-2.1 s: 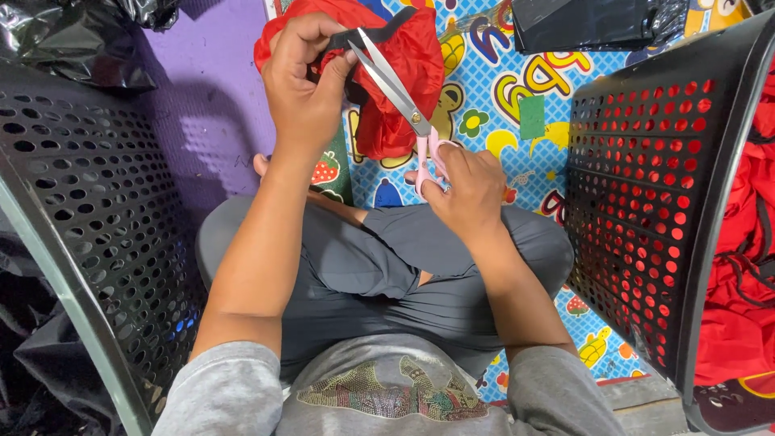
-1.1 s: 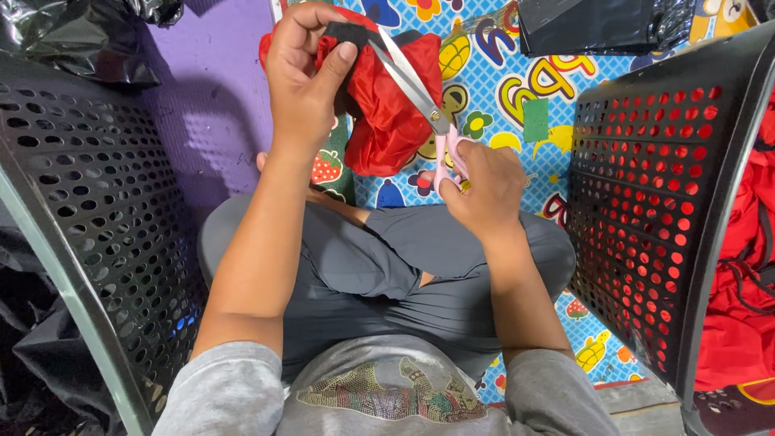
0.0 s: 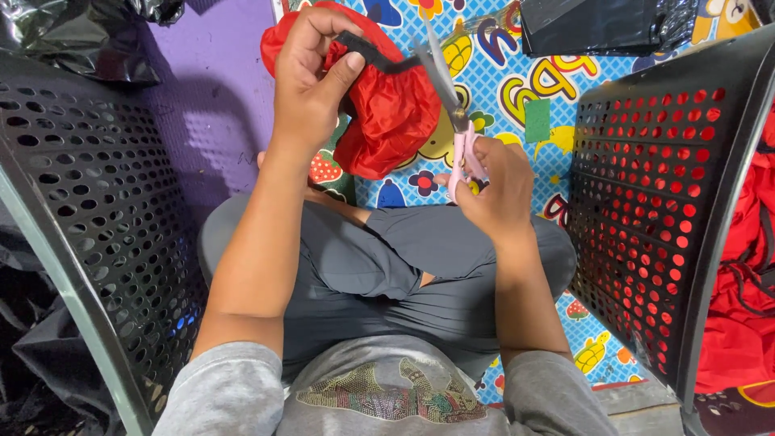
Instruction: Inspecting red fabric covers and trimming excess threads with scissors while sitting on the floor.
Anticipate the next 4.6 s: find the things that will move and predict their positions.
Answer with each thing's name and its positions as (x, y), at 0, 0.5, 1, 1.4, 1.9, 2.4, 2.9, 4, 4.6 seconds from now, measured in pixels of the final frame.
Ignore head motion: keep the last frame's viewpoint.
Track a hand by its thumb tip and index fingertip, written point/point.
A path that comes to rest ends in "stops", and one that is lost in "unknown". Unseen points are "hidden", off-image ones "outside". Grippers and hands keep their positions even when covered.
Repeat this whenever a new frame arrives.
red fabric cover with black trim: (373, 97) (371, 109) (371, 111) (373, 110) (375, 111) (374, 111) (374, 113) (373, 118) (370, 116)
pink-handled scissors: (459, 117) (440, 123) (440, 124) (439, 123) (439, 122) (445, 117) (439, 128) (443, 126) (446, 123)
left hand: (360, 61)/(354, 34) (374, 83)/(367, 43) (381, 81)/(362, 47) (378, 85)/(366, 46) (380, 90)/(371, 52) (380, 85)/(366, 53) (384, 85)/(371, 50) (386, 90)/(375, 59) (377, 90)/(368, 60)
right hand: (449, 173)/(474, 146) (449, 175)/(462, 148) (450, 171)/(463, 146) (446, 173)/(461, 146) (444, 173)/(461, 146) (456, 170)/(464, 150) (440, 184)/(458, 155) (453, 173)/(462, 148) (462, 168)/(468, 148)

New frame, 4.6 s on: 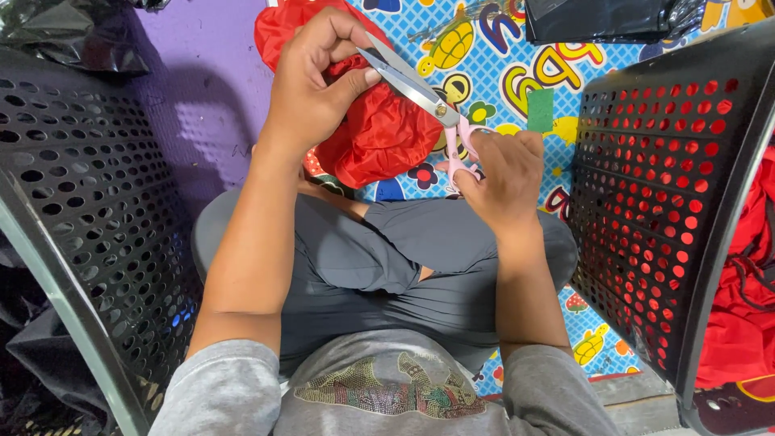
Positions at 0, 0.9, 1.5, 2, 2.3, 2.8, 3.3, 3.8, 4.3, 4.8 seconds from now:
red fabric cover with black trim: (367, 107) (363, 107) (363, 106) (365, 104) (364, 104) (365, 103) (366, 97) (366, 100) (371, 102) (397, 71)
pink-handled scissors: (446, 114) (449, 117) (444, 116) (451, 114) (449, 117) (442, 115) (448, 117) (435, 126) (462, 118) (477, 104)
left hand: (375, 79)/(365, 47) (372, 73)/(367, 52) (370, 69)/(366, 53) (368, 70)/(362, 55) (370, 69)/(363, 52) (369, 70)/(362, 54) (367, 65)/(365, 45) (371, 71)/(360, 43) (367, 66)/(352, 40) (366, 62)/(356, 54)
right hand: (462, 160)/(469, 139) (457, 167)/(472, 141) (459, 164)/(465, 142) (459, 160)/(470, 147) (451, 171)/(469, 142) (460, 162)/(464, 143) (454, 176)/(466, 150) (435, 188)/(454, 160) (439, 186)/(461, 157) (450, 175)/(468, 146)

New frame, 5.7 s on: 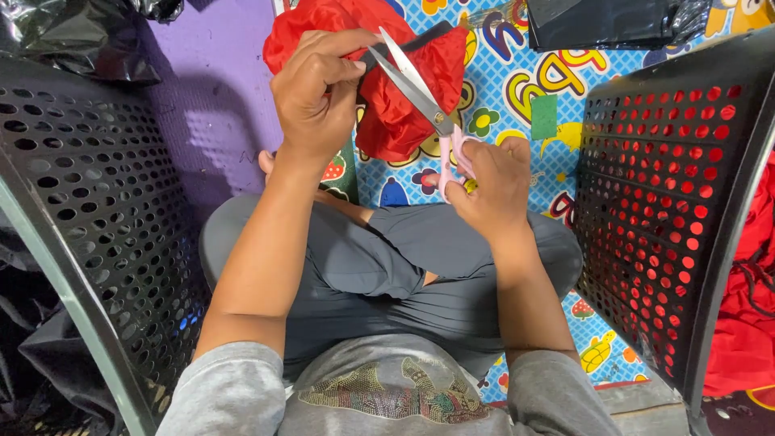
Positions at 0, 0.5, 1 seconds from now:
right hand: (448, 174)/(460, 151) (462, 163)/(467, 152) (454, 169)/(465, 150)

